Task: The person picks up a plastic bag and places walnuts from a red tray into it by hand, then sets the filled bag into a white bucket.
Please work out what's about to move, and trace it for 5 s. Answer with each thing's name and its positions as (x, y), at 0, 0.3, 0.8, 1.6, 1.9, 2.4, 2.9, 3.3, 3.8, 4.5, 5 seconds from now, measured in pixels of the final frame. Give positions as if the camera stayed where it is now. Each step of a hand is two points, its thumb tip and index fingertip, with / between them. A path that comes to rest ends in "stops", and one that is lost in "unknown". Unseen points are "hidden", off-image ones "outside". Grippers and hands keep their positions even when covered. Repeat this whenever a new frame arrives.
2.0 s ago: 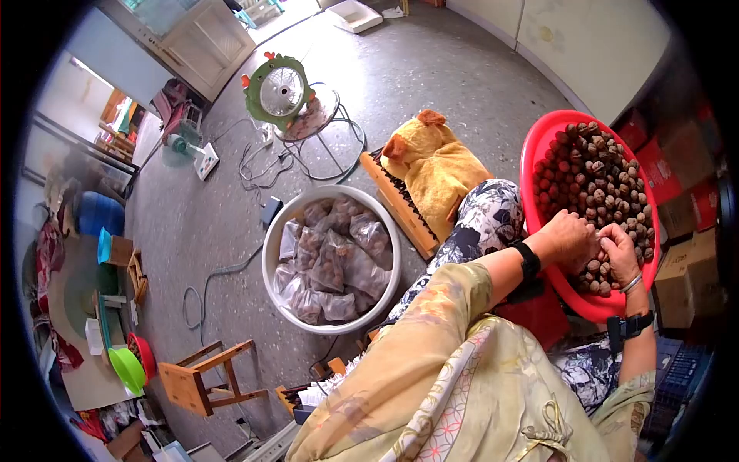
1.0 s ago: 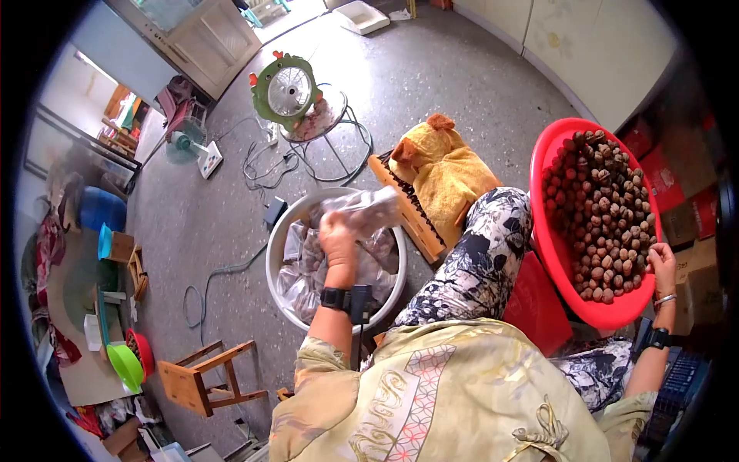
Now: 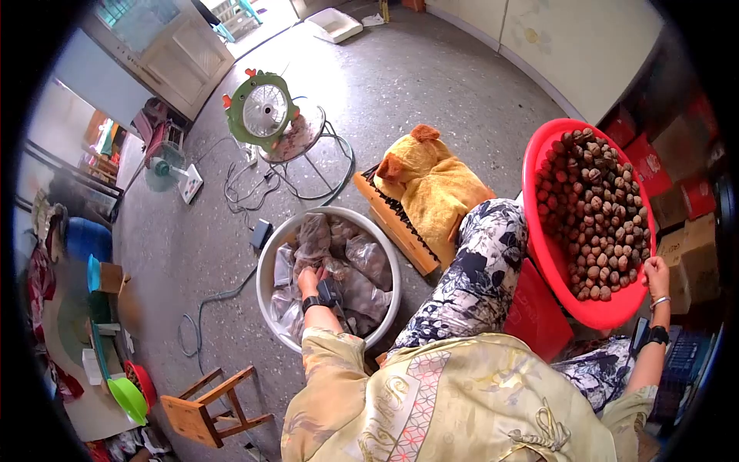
clear plastic zip bag: hidden hidden hidden hidden (597, 401) (626, 392) (662, 284) (611, 253) (596, 258) (586, 252) (587, 257)
left hand: (306, 262)/(306, 259) (320, 241)/(315, 233) (546, 190)/(549, 180) (587, 242)/(590, 241) (588, 243)/(589, 242) (590, 245)/(592, 245) (601, 256)/(600, 255) (603, 249)/(595, 251) (598, 246)/(593, 246) (589, 243)/(588, 244) (590, 245)/(587, 242)
right hand: (648, 259)/(648, 261) (652, 254)/(651, 256) (662, 259)/(660, 260) (642, 389)/(637, 395) (599, 399)/(593, 409) (623, 399)/(619, 400) (653, 299)/(654, 298) (595, 262)/(593, 258) (605, 254)/(603, 259) (601, 261)/(596, 260) (612, 278)/(614, 276)

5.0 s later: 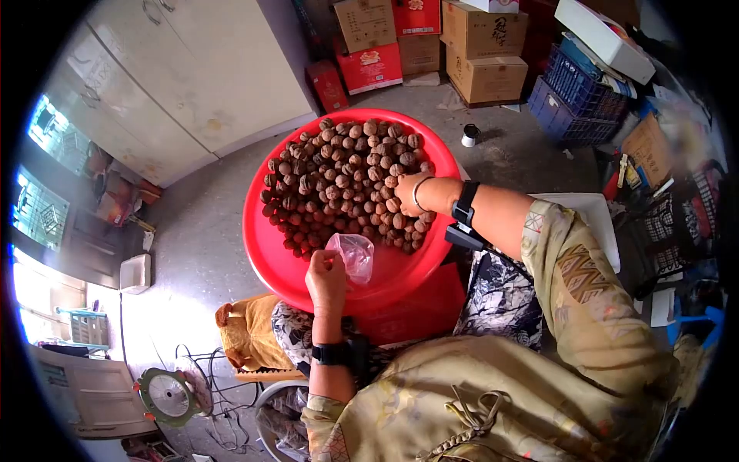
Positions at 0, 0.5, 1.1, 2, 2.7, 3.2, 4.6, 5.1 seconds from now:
right hand: (407, 210)/(409, 202) (423, 220)/(423, 208) (365, 257)/(363, 243) (406, 206)/(403, 202) (424, 219)/(423, 214) (397, 218)/(404, 217) (406, 178)/(407, 172) (402, 179)/(405, 172)

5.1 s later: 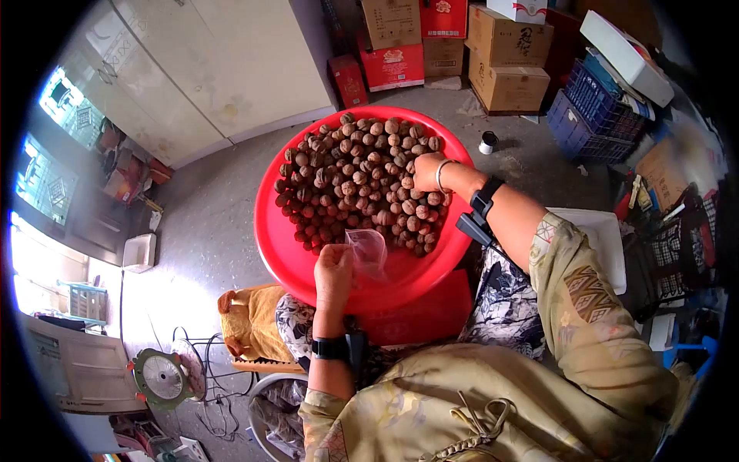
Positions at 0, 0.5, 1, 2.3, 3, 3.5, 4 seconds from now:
clear plastic zip bag: (367, 253) (367, 251) (366, 251) (341, 248) (324, 249) (325, 250) (333, 249)
left hand: (350, 247)/(350, 247) (349, 245)/(349, 245) (348, 246)/(348, 245) (323, 247)/(324, 248) (306, 257)/(306, 255) (304, 257)/(304, 255) (313, 252)/(313, 251)
right hand: (420, 181)/(424, 174) (401, 198)/(407, 196) (365, 223)/(367, 214) (398, 270)/(391, 262) (383, 268)/(369, 260) (377, 256)/(361, 251) (395, 260)/(396, 260)

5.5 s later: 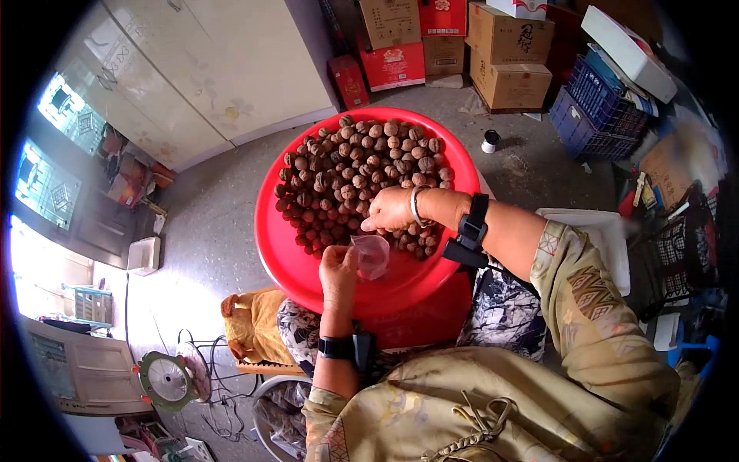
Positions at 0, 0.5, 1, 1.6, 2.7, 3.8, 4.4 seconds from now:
right hand: (363, 228)/(383, 227) (378, 235)/(387, 229) (381, 246)/(389, 235) (390, 199)/(394, 196) (418, 225)/(409, 216) (408, 238)/(404, 235) (430, 247)/(427, 244)

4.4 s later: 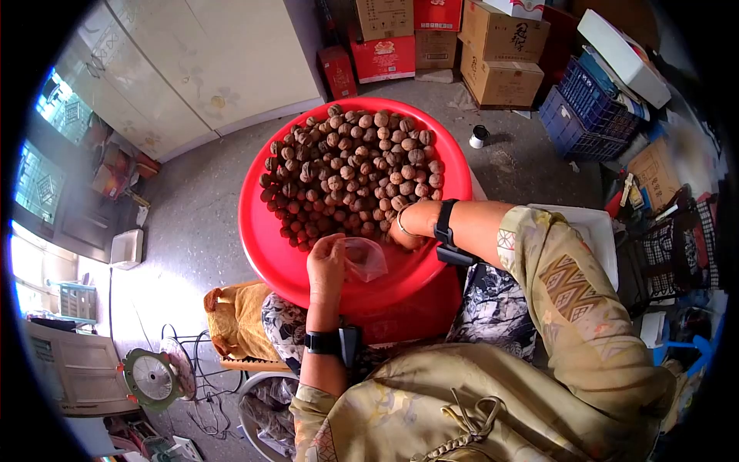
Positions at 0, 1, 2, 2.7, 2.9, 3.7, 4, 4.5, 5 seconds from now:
right hand: (419, 241)/(415, 238) (381, 235)/(379, 229) (361, 245)/(357, 232) (412, 166)/(406, 160) (413, 172)/(408, 166) (367, 239)/(362, 228) (375, 190)/(374, 182) (409, 156)/(415, 147) (372, 240)/(374, 238)

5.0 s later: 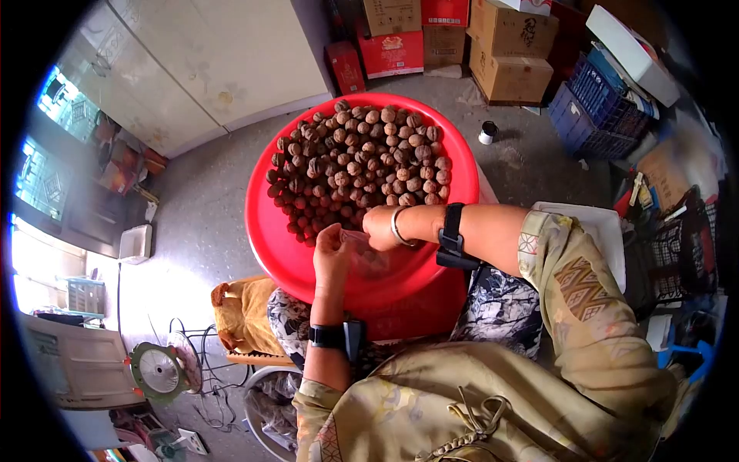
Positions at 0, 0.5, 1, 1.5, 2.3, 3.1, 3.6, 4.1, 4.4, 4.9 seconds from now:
left hand: (348, 233)/(339, 225) (351, 237)/(341, 240) (352, 234)/(348, 238) stops
right hand: (377, 237)/(379, 235) (380, 212)/(392, 218) (412, 145)/(415, 140) (421, 152)/(426, 142) (369, 217)/(374, 209) (402, 152)/(398, 141) (396, 154)/(394, 143) (367, 210)/(375, 204) (373, 183)/(381, 179) (401, 155)/(403, 152)

